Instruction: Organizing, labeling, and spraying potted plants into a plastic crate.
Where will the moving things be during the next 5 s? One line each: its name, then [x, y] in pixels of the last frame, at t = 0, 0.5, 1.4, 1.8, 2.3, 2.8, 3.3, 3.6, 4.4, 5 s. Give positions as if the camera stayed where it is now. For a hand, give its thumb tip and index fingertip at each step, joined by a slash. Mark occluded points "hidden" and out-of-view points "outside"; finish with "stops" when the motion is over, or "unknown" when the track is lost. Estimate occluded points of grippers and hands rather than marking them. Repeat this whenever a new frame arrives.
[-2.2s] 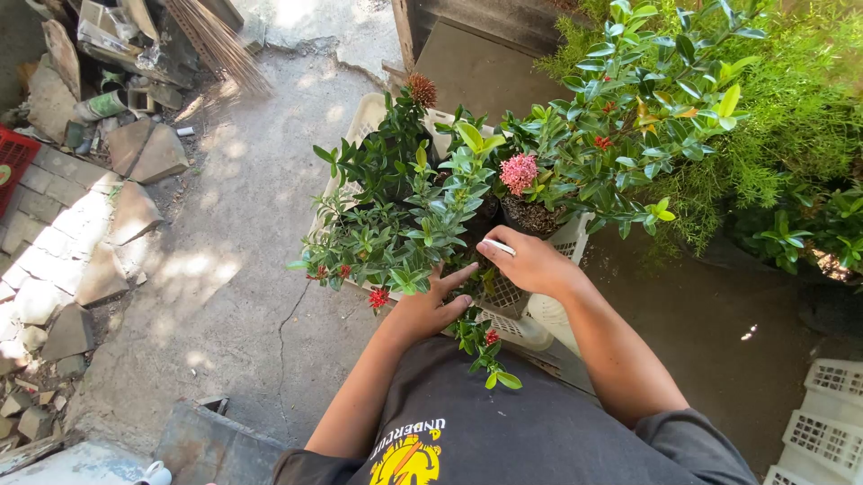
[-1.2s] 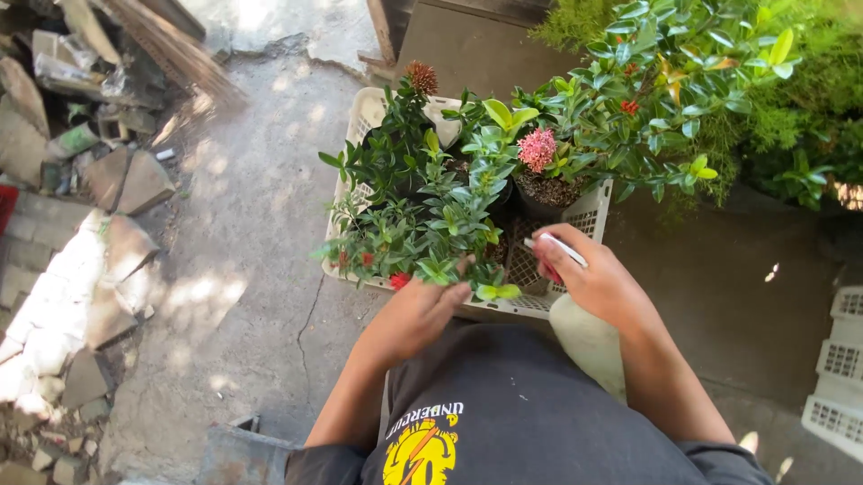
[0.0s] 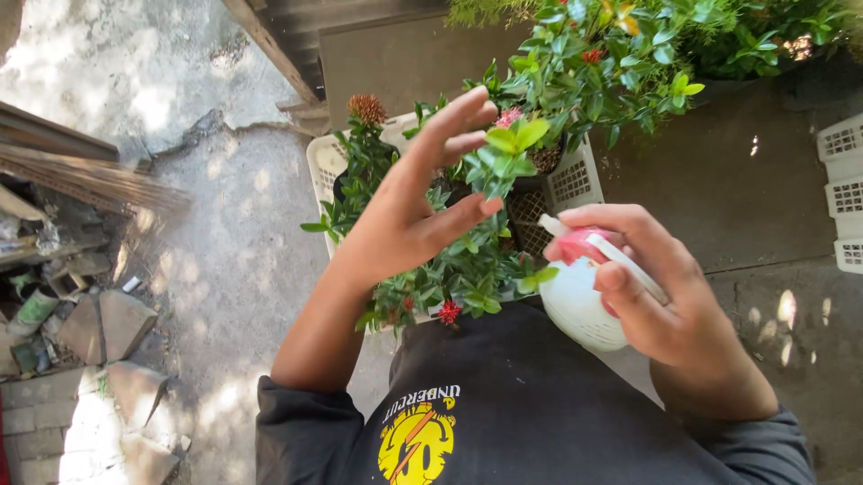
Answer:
white spray bottle with pink trigger: [587, 291] [588, 298] [580, 297] [580, 299] [570, 301] [555, 216] [597, 185] [597, 195] [592, 232] [592, 232]
potted plant with faded orange flowers: [748, 51] [748, 51] [748, 51] [748, 51] [748, 51] [748, 51] [748, 51] [748, 51] [607, 62] [526, 108]
tall potted plant with small red flowers: [483, 245] [465, 236] [458, 244] [458, 235] [293, 305] stops
left hand: [499, 201]/[480, 94] [418, 180]/[431, 147] [386, 235]/[388, 217] [380, 242]/[383, 187] [399, 401]/[373, 321] [503, 237]/[499, 214] [508, 189]/[505, 176] [517, 110]/[517, 99] [535, 97]/[521, 109] [488, 152]/[485, 164]
right hand: [603, 263]/[571, 221] [542, 226]/[527, 221] [525, 226]/[521, 227] [526, 222]/[520, 225] [517, 229]/[514, 239] [574, 193]/[580, 164] [613, 171]/[632, 155] [615, 213]/[633, 184] [606, 117]/[604, 127] [573, 129]/[572, 119]

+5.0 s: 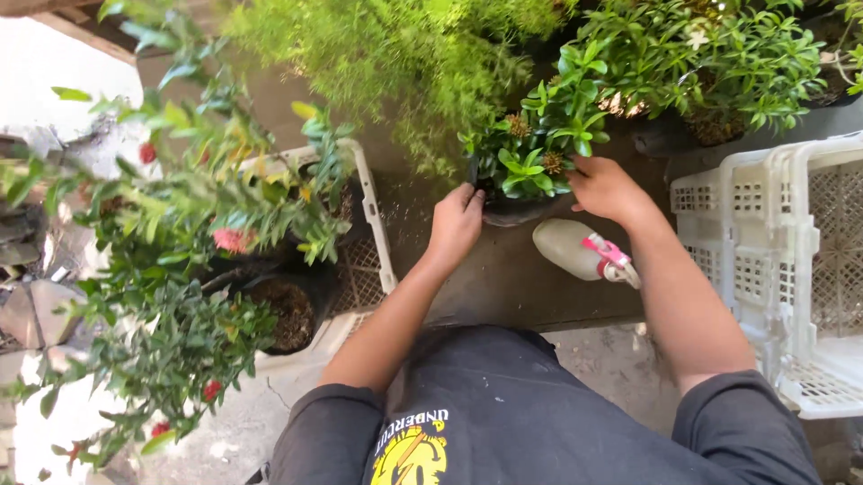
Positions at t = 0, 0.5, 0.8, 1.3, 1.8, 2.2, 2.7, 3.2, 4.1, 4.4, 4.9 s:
white spray bottle with pink trigger: [577, 251] [577, 251] [577, 251] [577, 251] [577, 251] [577, 251] [577, 251] [577, 251] [503, 373] [490, 388] [482, 397]
potted plant with faded orange flowers: [526, 164] [450, 392] [316, 474] [293, 427] [461, 365] [557, 219] [535, 171] [610, 204] stops
tall potted plant with small red flowers: [249, 323] [249, 323] [249, 323] [249, 323] [249, 323] [249, 323] [249, 323] [249, 323] [249, 323] [390, 294] [401, 289]
left hand: [482, 192]/[478, 203] [422, 343]/[412, 349] [332, 378]/[337, 366] [329, 371]/[332, 360] [423, 330]/[413, 339] [504, 216]/[504, 225] [485, 179]/[479, 184] [474, 263]/[472, 256] [407, 358]/[397, 340] [415, 352]/[400, 338] [406, 335]/[388, 315]
right hand: [569, 175]/[570, 163] [599, 298]/[586, 289] [460, 333]/[462, 336] [420, 335]/[427, 335] [562, 314]/[560, 311] [607, 216]/[612, 213] [557, 203]/[553, 192] [601, 306]/[605, 252] [451, 362]/[449, 323] [437, 376]/[436, 340] [435, 382]/[440, 346]

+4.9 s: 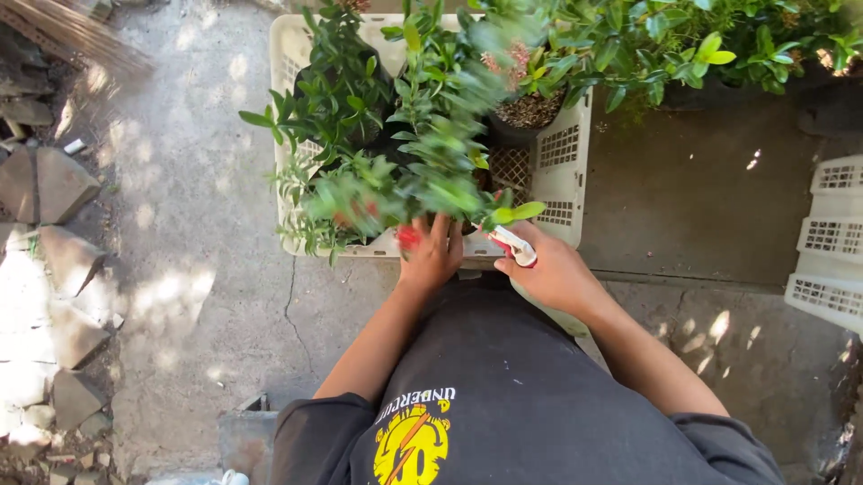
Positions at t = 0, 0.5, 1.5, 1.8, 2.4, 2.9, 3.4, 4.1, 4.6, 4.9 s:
white spray bottle with pink trigger: [546, 286] [627, 259] [654, 163] [711, 163] stops
white plastic crate of potted plants: [431, 141] [431, 141] [431, 141] [431, 141] [431, 141] [431, 141] [431, 141] [431, 141] [541, 75] [529, 78]
tall potted plant with small red flowers: [452, 182] [442, 193] [423, 203] [423, 203] [480, 204] [484, 192] [506, 186] [591, 125] [591, 125] [579, 100]
left hand: [456, 229]/[440, 205] [445, 249]/[439, 242] [265, 172]/[260, 168] [292, 218]/[284, 234] [477, 259]/[479, 230] [457, 233]/[460, 216] [470, 223]/[473, 206] [340, 110]/[339, 121] [388, 119]/[372, 117] [378, 116]/[365, 124]
right hand: [500, 267]/[503, 233] [613, 237]/[618, 200] [696, 165]/[726, 142] [594, 186]/[602, 173] [528, 198]/[537, 204] [544, 199]/[552, 208] [559, 192]/[565, 197] [697, 104]/[711, 96] [669, 60]/[671, 71] [649, 62]/[654, 67]

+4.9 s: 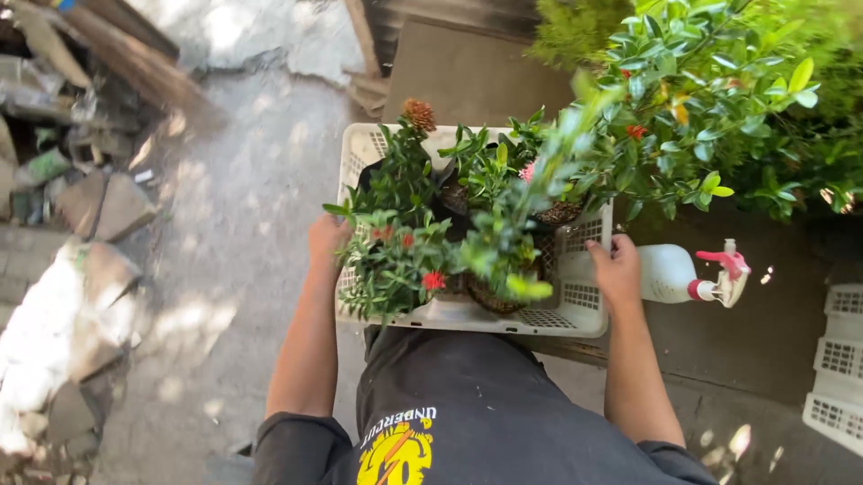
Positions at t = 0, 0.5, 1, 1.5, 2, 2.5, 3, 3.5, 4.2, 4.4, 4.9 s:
white plastic crate of potted plants: [475, 229] [286, 277] [80, 423] [13, 426] outside outside outside outside outside outside outside
tall potted plant with small red flowers: [502, 267] [340, 290] [133, 403] [56, 396] outside outside outside outside outside outside outside
left hand: [352, 216]/[341, 219] [217, 321]/[217, 329] outside outside outside outside outside outside outside outside outside
right hand: [588, 239]/[594, 244] [419, 201]/[431, 208] [164, 259]/[189, 271] [61, 250]/[104, 256] outside outside outside outside outside outside outside

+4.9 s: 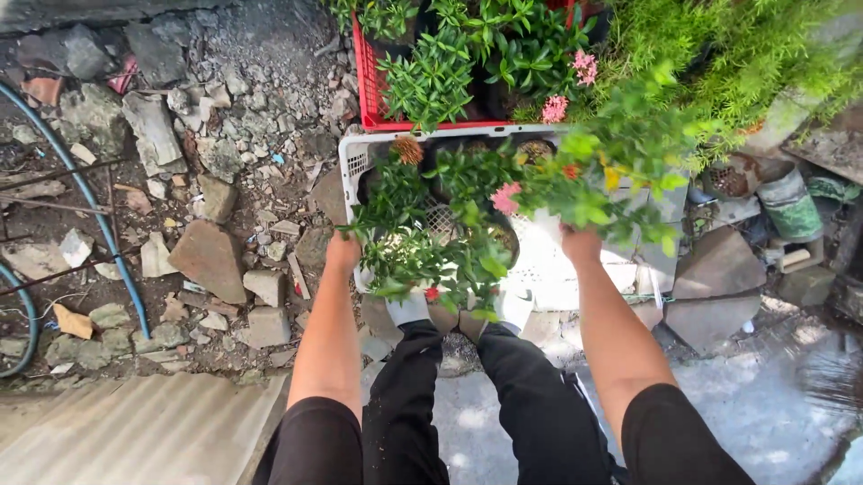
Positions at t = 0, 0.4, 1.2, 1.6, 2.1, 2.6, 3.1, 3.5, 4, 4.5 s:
white plastic crate of potted plants: [461, 217] [459, 211] [419, 250] [419, 250] [419, 250] hidden hidden hidden hidden hidden
tall potted plant with small red flowers: [483, 251] [485, 249] [444, 250] [444, 250] [444, 250] hidden hidden hidden hidden hidden
left hand: [356, 230]/[348, 228] [351, 236]/[352, 231] outside outside outside outside outside outside outside outside
right hand: [560, 223]/[580, 210] [557, 233]/[579, 218] outside/[462, 456] outside outside outside outside outside outside outside

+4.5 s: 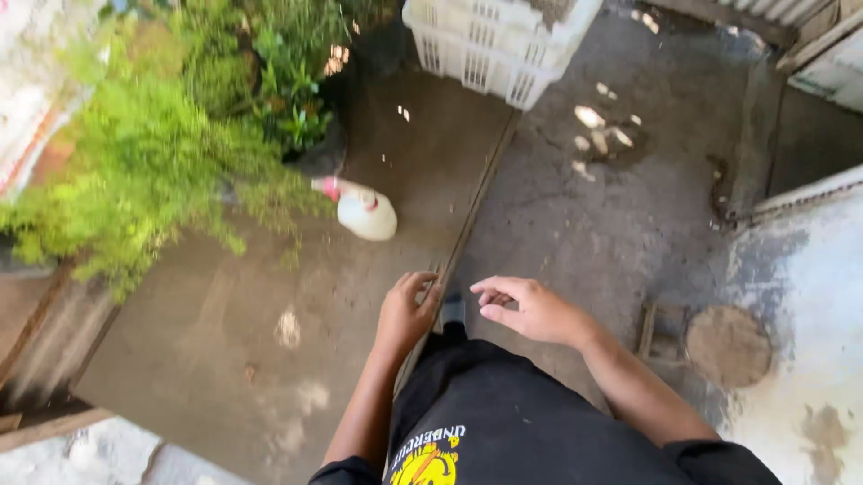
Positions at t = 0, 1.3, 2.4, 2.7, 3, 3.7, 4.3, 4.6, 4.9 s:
empty white crate with broken corner: [506, 27] [382, 119] [202, 190] [126, 313] outside outside outside outside outside
left hand: [440, 283]/[435, 273] [347, 218]/[348, 228] [251, 327]/[239, 320] [241, 445]/[214, 446] outside outside outside outside outside
right hand: [486, 307]/[475, 286] [461, 149]/[471, 158] [324, 167]/[301, 138] [292, 230]/[265, 204] [263, 356]/[230, 339] outside outside outside outside

